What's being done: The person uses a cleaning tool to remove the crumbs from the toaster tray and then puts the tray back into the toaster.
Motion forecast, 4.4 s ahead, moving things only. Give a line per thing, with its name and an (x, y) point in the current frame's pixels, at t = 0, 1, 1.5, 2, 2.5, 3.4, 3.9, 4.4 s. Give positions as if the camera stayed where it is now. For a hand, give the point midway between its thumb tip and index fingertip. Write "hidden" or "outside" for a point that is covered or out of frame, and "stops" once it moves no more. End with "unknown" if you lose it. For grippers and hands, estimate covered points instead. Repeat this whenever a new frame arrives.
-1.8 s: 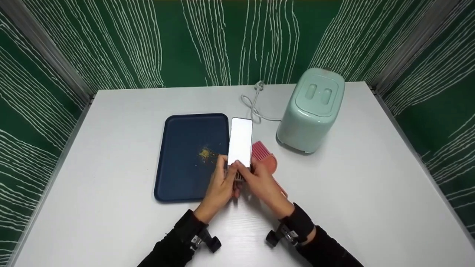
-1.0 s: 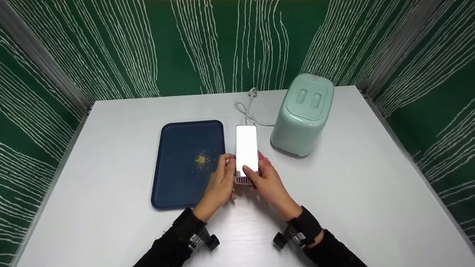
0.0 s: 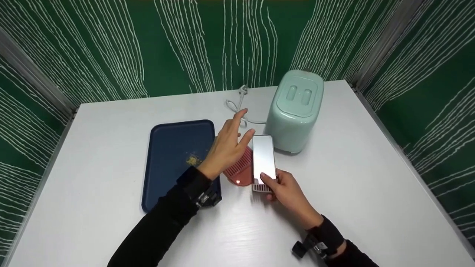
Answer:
metal toaster crumb tray: (263, 162) (275, 174) (277, 173) (279, 170) (278, 164) (278, 159) stops
left hand: (260, 119) (300, 104) stops
right hand: (270, 176) (282, 189) (283, 187) (283, 181) (283, 175) stops

